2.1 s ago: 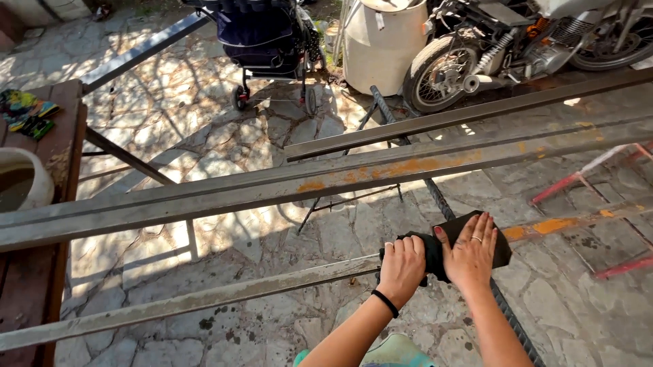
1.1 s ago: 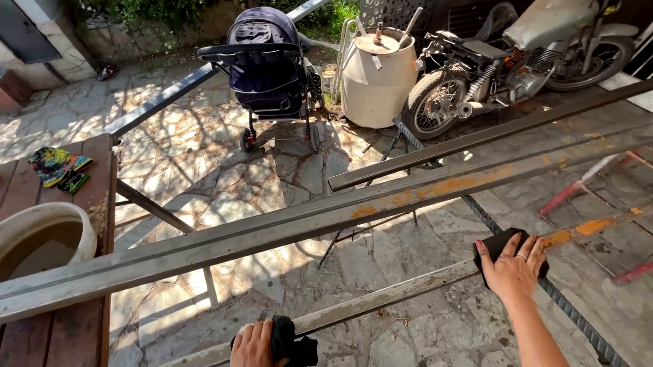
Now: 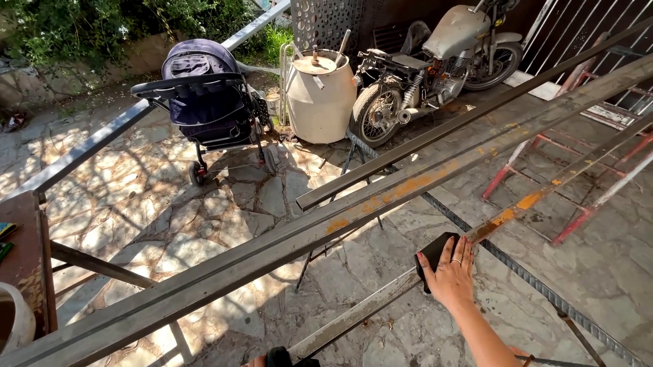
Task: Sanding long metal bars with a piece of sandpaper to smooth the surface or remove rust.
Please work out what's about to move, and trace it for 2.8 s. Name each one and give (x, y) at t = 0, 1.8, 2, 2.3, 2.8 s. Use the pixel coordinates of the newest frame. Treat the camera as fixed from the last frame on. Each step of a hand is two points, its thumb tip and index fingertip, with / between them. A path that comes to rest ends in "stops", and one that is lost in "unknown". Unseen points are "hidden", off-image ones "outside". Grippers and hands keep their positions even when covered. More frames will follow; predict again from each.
dark sandpaper sheet: (439, 260) (457, 246) (455, 258) (467, 224) (472, 232)
small black rag: hidden hidden (352, 327) (353, 326) (372, 319)
right hand: (421, 255)/(454, 236) (440, 271)/(442, 226) (446, 292)/(436, 242) (438, 241)/(463, 204) (441, 229)/(468, 208)

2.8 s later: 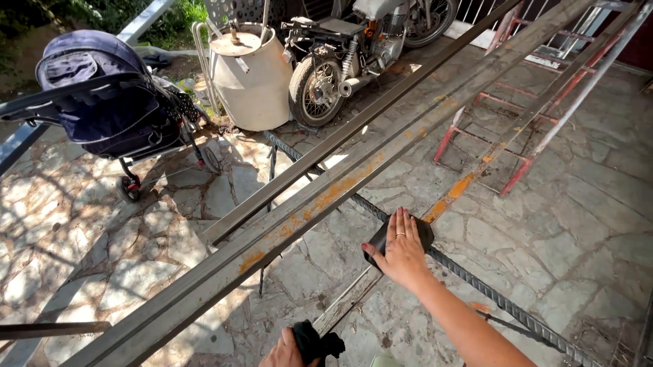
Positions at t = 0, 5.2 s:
dark sandpaper sheet: (398, 241) outside
right hand: (363, 245)/(393, 211) outside

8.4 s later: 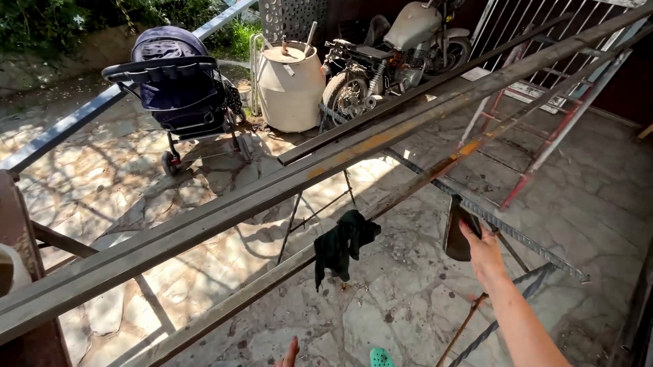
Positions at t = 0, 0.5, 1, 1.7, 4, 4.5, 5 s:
dark sandpaper sheet: (458, 228) (398, 186) (391, 188) (417, 160) (428, 153) (452, 139) (447, 143)
left hand: (324, 349)/(302, 323) (378, 228)/(348, 195) (351, 229)/(345, 212) (353, 237)/(341, 220) unknown
right hand: (460, 221)/(474, 221) (394, 226)/(386, 193) (381, 209)/(376, 182) (400, 169)/(404, 159) (397, 150)/(422, 142) (429, 133)/(452, 129) (412, 134)/(436, 126)

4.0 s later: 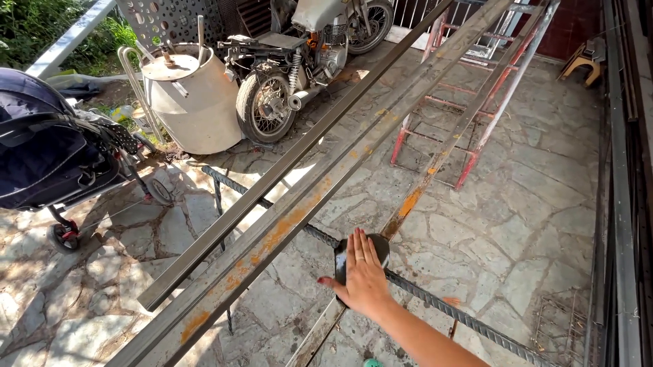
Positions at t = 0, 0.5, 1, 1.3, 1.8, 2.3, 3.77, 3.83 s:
dark sandpaper sheet: (360, 265) (389, 233) (383, 235) (389, 231) (367, 252) (369, 267) (330, 314) (323, 331)
right hand: (313, 278)/(349, 239) (355, 235)/(387, 209) (331, 236)/(365, 204) (350, 223)/(386, 198) (321, 255)/(353, 220) (328, 278)/(362, 240) (281, 327)/(317, 276) (278, 350)/(311, 292)

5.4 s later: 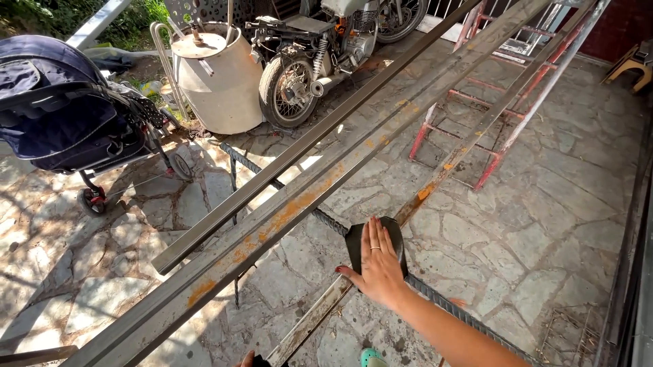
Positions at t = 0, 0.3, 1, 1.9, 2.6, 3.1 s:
dark sandpaper sheet: (374, 249) (386, 234) (387, 227) (376, 244) (334, 276) (324, 295)
right hand: (331, 266)/(365, 228) (339, 239)/(370, 207) (368, 220)/(380, 190) (343, 238)/(362, 204) (297, 269)/(330, 232) (295, 288)/(326, 246)

